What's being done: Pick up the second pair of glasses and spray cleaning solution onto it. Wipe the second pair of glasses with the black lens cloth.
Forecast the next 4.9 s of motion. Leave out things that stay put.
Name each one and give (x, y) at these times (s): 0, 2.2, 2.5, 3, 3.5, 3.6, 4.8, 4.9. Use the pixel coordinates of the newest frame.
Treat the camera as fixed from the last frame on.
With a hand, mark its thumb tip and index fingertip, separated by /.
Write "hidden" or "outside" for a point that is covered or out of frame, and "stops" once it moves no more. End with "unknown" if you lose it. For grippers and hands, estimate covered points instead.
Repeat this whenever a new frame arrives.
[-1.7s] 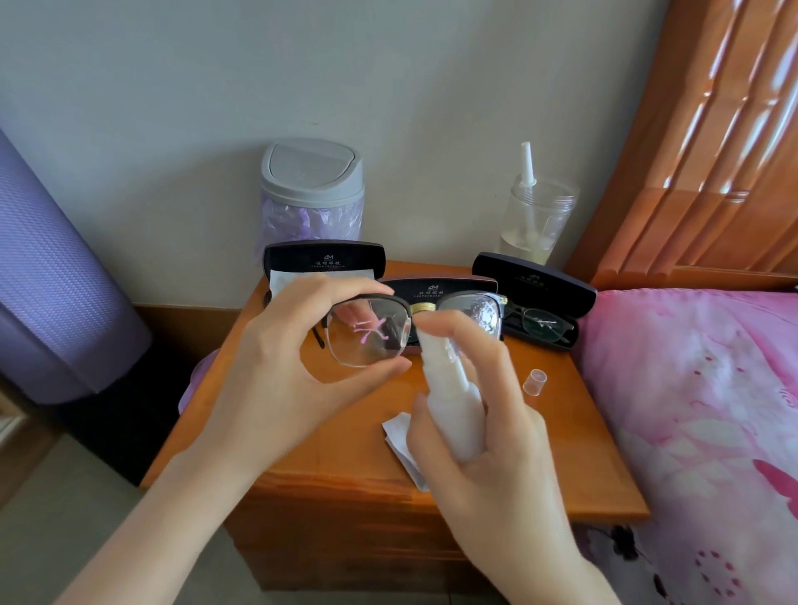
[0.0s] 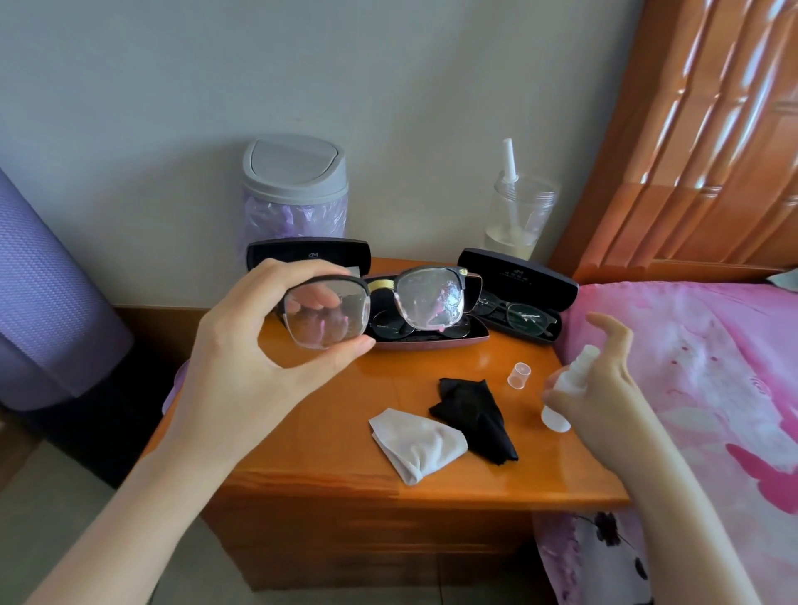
black half-rim glasses with gold bridge: (380, 297) (389, 318) (384, 315) (375, 315) (384, 313) (382, 312) (369, 312) (370, 311)
black lens cloth: (475, 417) (426, 339) (434, 309) (423, 317) (449, 290) (449, 292) (414, 302) (421, 294)
left hand: (379, 341)/(355, 272) (385, 358)/(358, 298) (383, 360)/(353, 305) (372, 352)/(352, 300) (382, 361)/(359, 300) (380, 357)/(358, 301) (371, 347)/(351, 300) (371, 349)/(348, 300)
right hand: (546, 387)/(575, 314) (434, 331)/(414, 315) (435, 286)/(412, 296) (403, 298)/(405, 289) (459, 263)/(425, 306) (457, 267)/(420, 289) (400, 276)/(391, 275) (412, 269)/(398, 270)

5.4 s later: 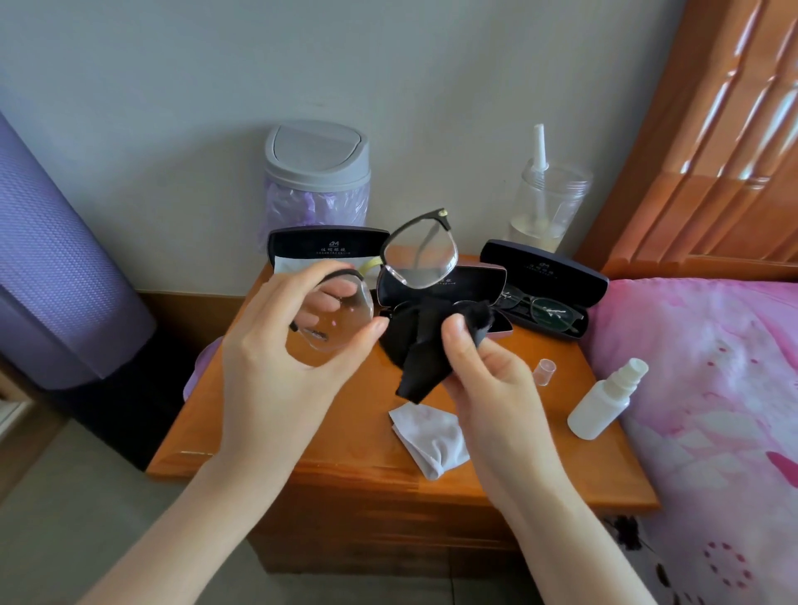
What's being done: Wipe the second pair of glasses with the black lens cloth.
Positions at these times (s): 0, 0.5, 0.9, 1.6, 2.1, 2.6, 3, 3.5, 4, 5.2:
black half-rim glasses with gold bridge: (373, 274) (401, 295) (420, 275) (413, 279) (397, 273) (405, 277) (392, 284) (402, 289) (397, 289) (391, 291)
black lens cloth: (431, 344) (394, 360) (421, 337) (420, 334) (419, 329) (426, 326) (418, 332) (416, 341) (416, 339) (408, 345)
left hand: (384, 315)/(349, 267) (400, 340)/(376, 282) (422, 375)/(404, 275) (399, 336)/(402, 291) (390, 338)/(389, 288) (408, 323)/(412, 291) (375, 316)/(423, 305) (381, 331)/(417, 308) (384, 324)/(416, 296) (368, 319)/(386, 291)
right hand: (451, 325)/(407, 336) (406, 335)/(363, 346) (397, 325)/(382, 314) (397, 314)/(392, 309) (408, 326)/(396, 323) (427, 305)/(392, 310) (412, 326)/(379, 334) (402, 330)/(392, 335) (407, 330)/(382, 326) (402, 343)/(374, 326)

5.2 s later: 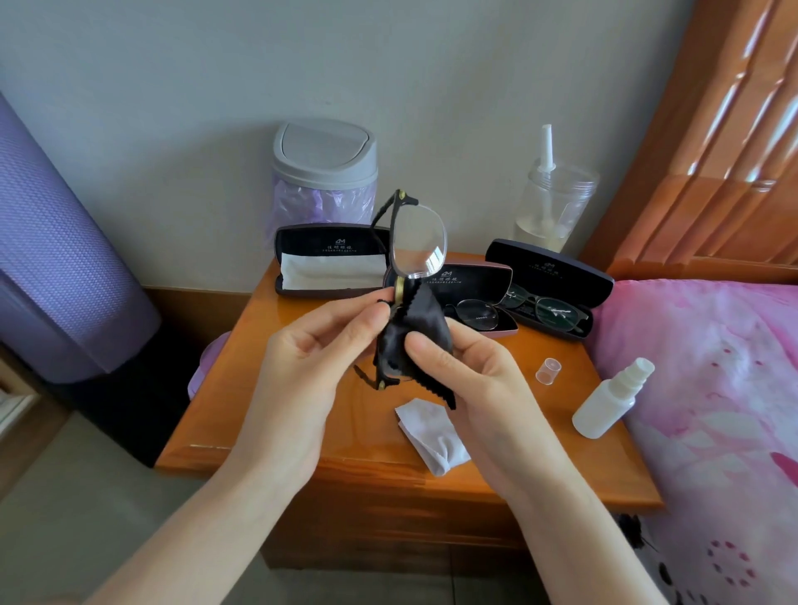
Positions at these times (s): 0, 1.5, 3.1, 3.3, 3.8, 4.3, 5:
black half-rim glasses with gold bridge: (403, 288) (415, 303) (390, 302) (371, 293) (392, 302) (397, 305) (371, 296)
black lens cloth: (418, 342) (429, 353) (412, 363) (409, 365) (411, 368) (423, 360) (409, 380)
left hand: (380, 315)/(397, 288) (407, 326)/(440, 309) (401, 302)/(433, 296) (359, 304)/(399, 295) (381, 315)/(421, 310) (394, 317)/(431, 309) (359, 304)/(394, 294)
right hand: (412, 340)/(384, 322) (417, 348)/(404, 350) (378, 372)/(380, 352) (376, 381)/(377, 354) (387, 378)/(381, 362) (432, 340)/(403, 325) (393, 380)/(374, 357)

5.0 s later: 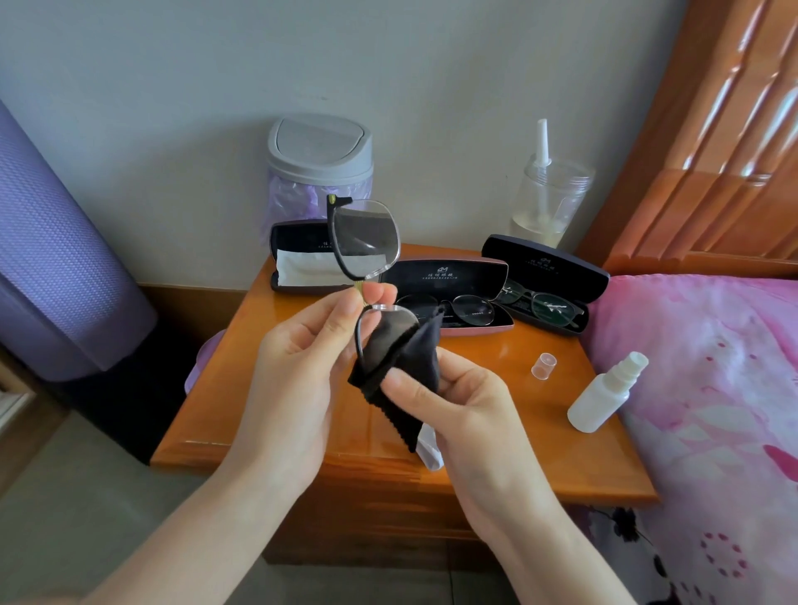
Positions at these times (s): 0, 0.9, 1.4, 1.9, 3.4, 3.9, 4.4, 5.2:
black half-rim glasses with gold bridge: (364, 291) (369, 296) (419, 342) (426, 354) (423, 340) (424, 338) (430, 336) (395, 315)
black lens cloth: (403, 374) (436, 367) (484, 318) (465, 320) (487, 330) (476, 331) (488, 320) (493, 353)
left hand: (352, 299)/(388, 289) (359, 300)/(397, 301) (417, 339)/(451, 358) (431, 355)/(457, 368) (418, 340)/(445, 353) (417, 345)/(431, 329) (392, 337)/(415, 329) (383, 315)/(408, 310)
right hand: (386, 374)/(368, 352) (413, 370)/(402, 356) (471, 304)/(437, 316) (438, 312)/(423, 308) (474, 306)/(440, 316) (451, 334)/(442, 305) (470, 311)/(449, 289) (480, 335)/(480, 350)

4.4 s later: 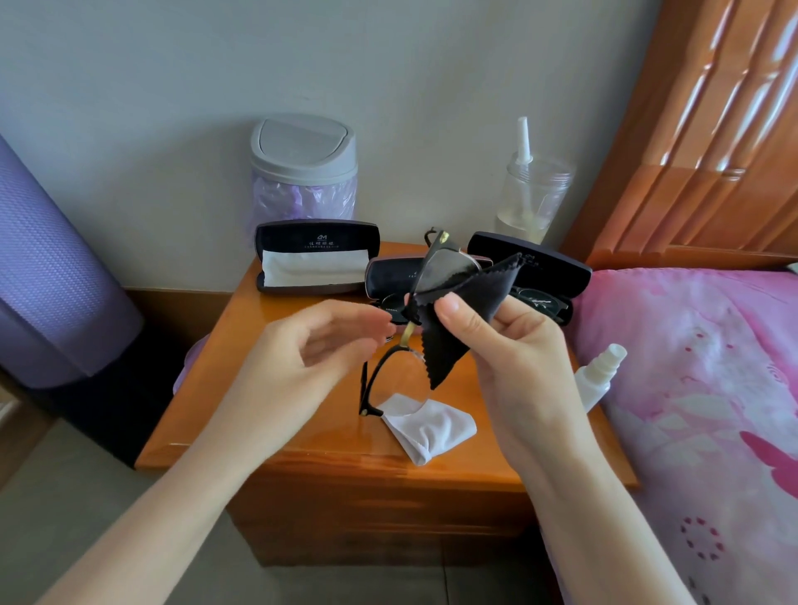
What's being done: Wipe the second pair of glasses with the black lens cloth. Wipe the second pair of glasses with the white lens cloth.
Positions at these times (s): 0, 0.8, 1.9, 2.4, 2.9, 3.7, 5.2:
black half-rim glasses with gold bridge: (410, 332) (375, 312) (363, 308) (362, 308) (353, 298) (355, 290) (386, 311)
black lens cloth: (459, 314) (474, 348) (479, 372) stops
white lens cloth: (428, 425) (428, 425) (404, 429) (394, 371) (381, 348) (370, 352) (387, 377)
left hand: (374, 334)/(397, 326) (362, 312)/(388, 308) (348, 309)/(377, 304) (348, 311)/(374, 305) (339, 301)/(372, 287) (342, 306)/(378, 292) (378, 331)/(411, 319)
right hand: (449, 306)/(429, 286) (465, 331)/(464, 346) (373, 413)/(392, 405) (429, 350)/(427, 351) (425, 336)/(412, 337) (392, 360)/(381, 338) (376, 373)/(371, 365)

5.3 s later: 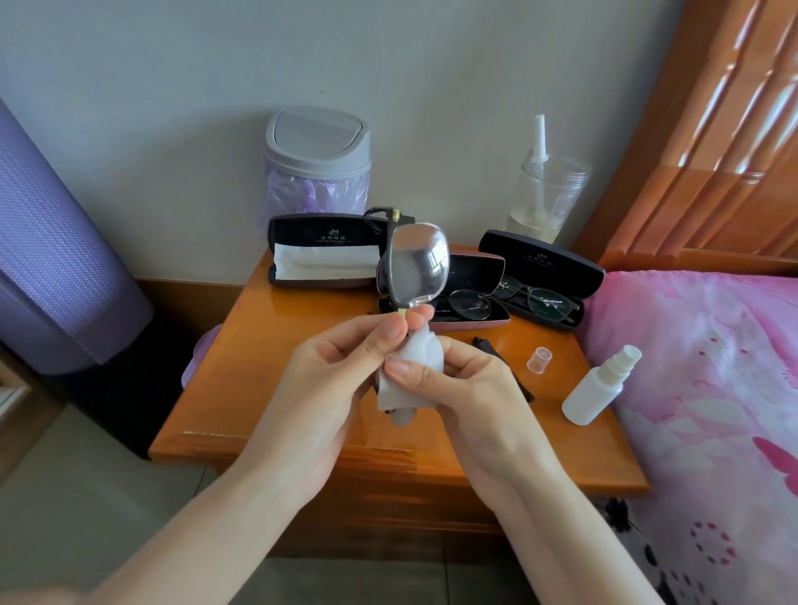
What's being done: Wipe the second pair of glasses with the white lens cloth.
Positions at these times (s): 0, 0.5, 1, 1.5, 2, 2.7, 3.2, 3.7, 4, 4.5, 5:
black half-rim glasses with gold bridge: (405, 308) (413, 313) (403, 303) (403, 302) (407, 308) (377, 296) (388, 298) (397, 303) (377, 297) (371, 299) (402, 309)
white lens cloth: (413, 371) (418, 370) (414, 362) (416, 358) (418, 362) (405, 360) (397, 372) (408, 370) (389, 369) (406, 370) (401, 375)
left hand: (394, 325)/(430, 321) (405, 327)/(442, 323) (390, 319)/(428, 313) (392, 314)/(431, 310) (400, 321)/(438, 319) (364, 303)/(400, 290) (372, 303)/(410, 301) (390, 315)/(424, 316) (364, 306)/(399, 303) (361, 304)/(393, 296) (388, 315)/(426, 325)
right hand: (384, 362)/(381, 360) (395, 352)/(386, 357) (410, 337)/(382, 364) (421, 332)/(386, 334) (416, 345)/(392, 364) (417, 345)/(379, 370) (377, 366)/(361, 369) (402, 337)/(375, 339) (374, 367)/(361, 362) (385, 380)/(383, 389) (394, 346)/(374, 335)

